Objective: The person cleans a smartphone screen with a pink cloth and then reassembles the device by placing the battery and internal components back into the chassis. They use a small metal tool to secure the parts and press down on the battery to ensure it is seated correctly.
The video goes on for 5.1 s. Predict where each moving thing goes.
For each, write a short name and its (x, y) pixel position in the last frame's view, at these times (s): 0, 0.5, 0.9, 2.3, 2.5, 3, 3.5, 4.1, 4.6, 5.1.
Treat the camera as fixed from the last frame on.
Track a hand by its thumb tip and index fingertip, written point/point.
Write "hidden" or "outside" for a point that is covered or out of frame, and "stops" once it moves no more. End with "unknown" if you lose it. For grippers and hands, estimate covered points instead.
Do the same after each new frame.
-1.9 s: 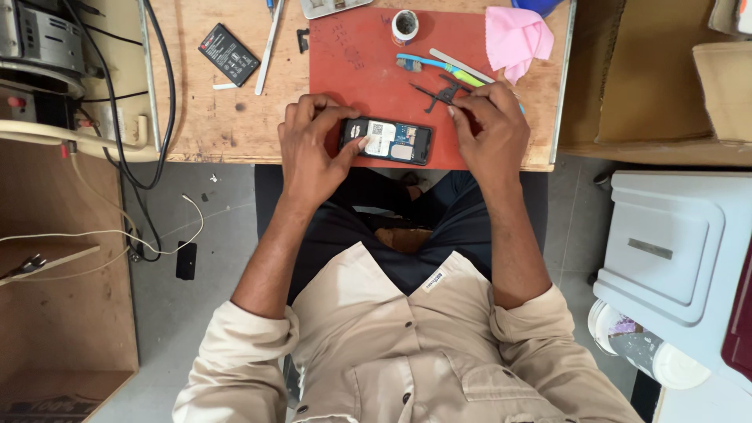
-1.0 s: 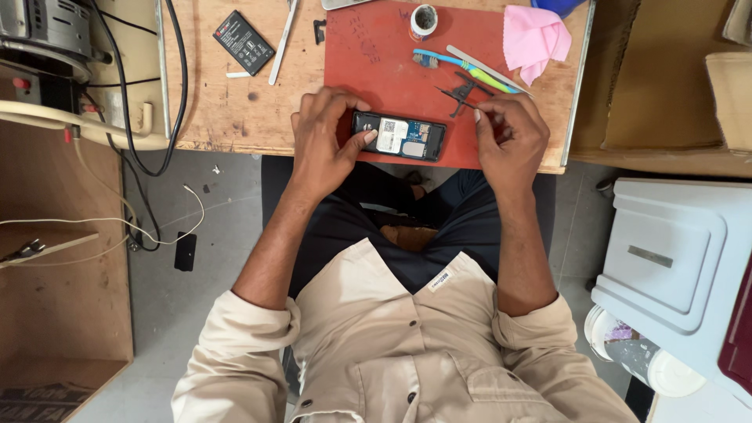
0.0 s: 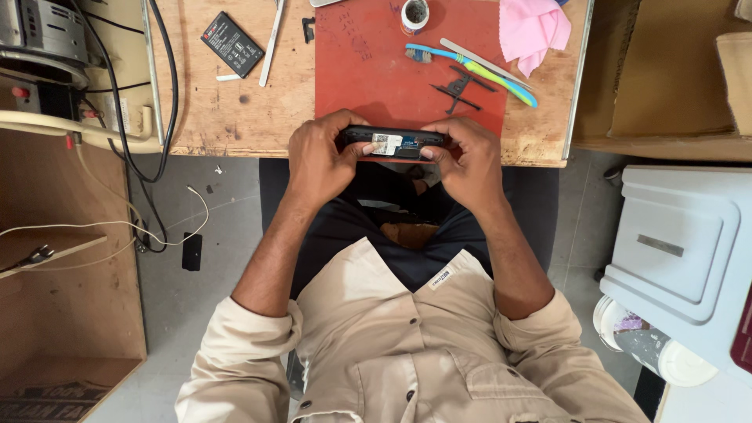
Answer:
black phone housing: (394, 141) (401, 141) (399, 130) (393, 126) stops
phone circuit board with white label: (397, 145) (402, 145) (404, 132) stops
thin black tweezers: (456, 98) (456, 98) (456, 98) (410, 131) (400, 137) (404, 142) (405, 142) (407, 108) stops
black plastic speaker cover: (360, 137) (362, 129) (365, 120) stops
left hand: (371, 144)/(365, 129) (377, 143)/(370, 129) (378, 131)/(368, 106) (363, 135)/(368, 102) stops
right hand: (425, 149)/(427, 129) (430, 146)/(438, 128) (430, 139)/(432, 112) (411, 136)/(414, 130) (410, 143)/(407, 134) (417, 153)/(404, 145) (432, 143)/(413, 135) (420, 117)/(413, 101) (416, 122)/(415, 103) (419, 116)/(416, 106)

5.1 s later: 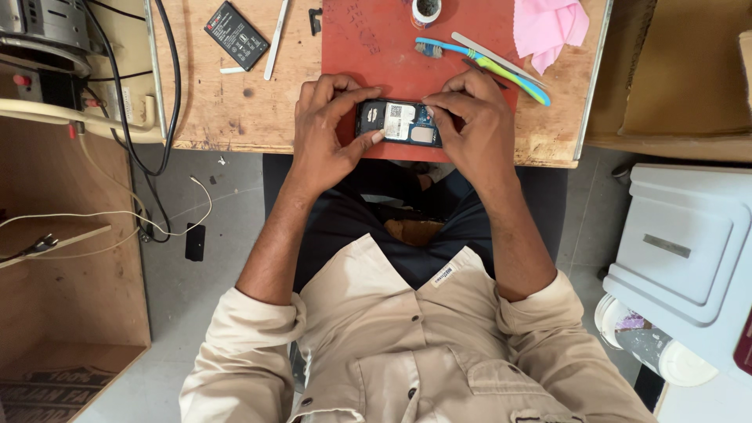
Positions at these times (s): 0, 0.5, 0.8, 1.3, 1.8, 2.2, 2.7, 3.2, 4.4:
black phone housing: (401, 123) (400, 124) (401, 125) (402, 123) (411, 119) (397, 114) (393, 110) (394, 109) (403, 91)
thin black tweezers: (414, 101) (411, 102) (410, 101) (417, 100) (467, 69) (475, 72) stops
black plastic speaker cover: (371, 116) (372, 118) (372, 118) (373, 117) (375, 112) (358, 103) (372, 88) (370, 43) (354, 36)
left hand: (383, 139)/(382, 93) (391, 132)/(374, 92) (388, 125)/(370, 93) (389, 123)/(371, 92) (381, 114)/(367, 94) (351, 98)/(352, 103) (377, 99)/(377, 111) (353, 55)/(355, 63) (411, 136)/(400, 50)
right hand: (431, 109)/(428, 100) (429, 112)/(426, 100) (425, 112)/(422, 103) (427, 110)/(427, 103) (474, 84)/(476, 75) (442, 155)/(434, 112) (419, 156)/(422, 124) (413, 154)/(418, 124) (425, 130)/(432, 106)

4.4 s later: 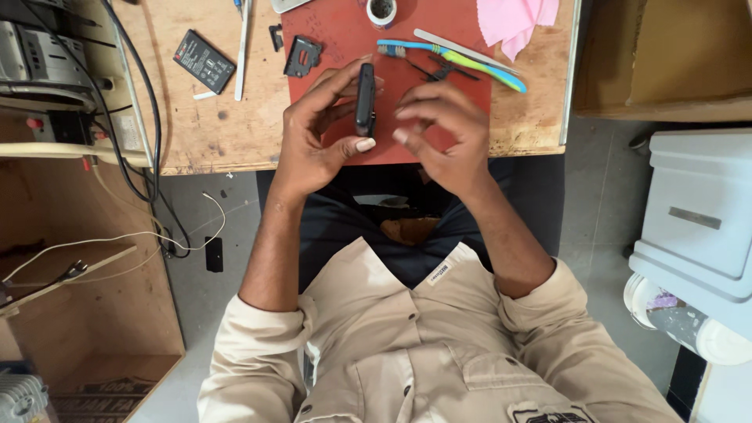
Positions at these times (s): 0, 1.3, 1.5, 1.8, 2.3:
black phone housing: (365, 100) (383, 120) (386, 121) (371, 113) (344, 103)
phone circuit board with white label: hidden hidden hidden (395, 117) (392, 93)
left hand: (378, 144)/(357, 59) (392, 162)/(390, 81) (391, 161)/(395, 84) (381, 156)/(383, 81) (354, 135)/(325, 64)
right hand: (397, 135)/(401, 110) (387, 141)/(402, 96) (388, 143)/(405, 98) (394, 140)/(417, 98) (392, 110)/(411, 67)

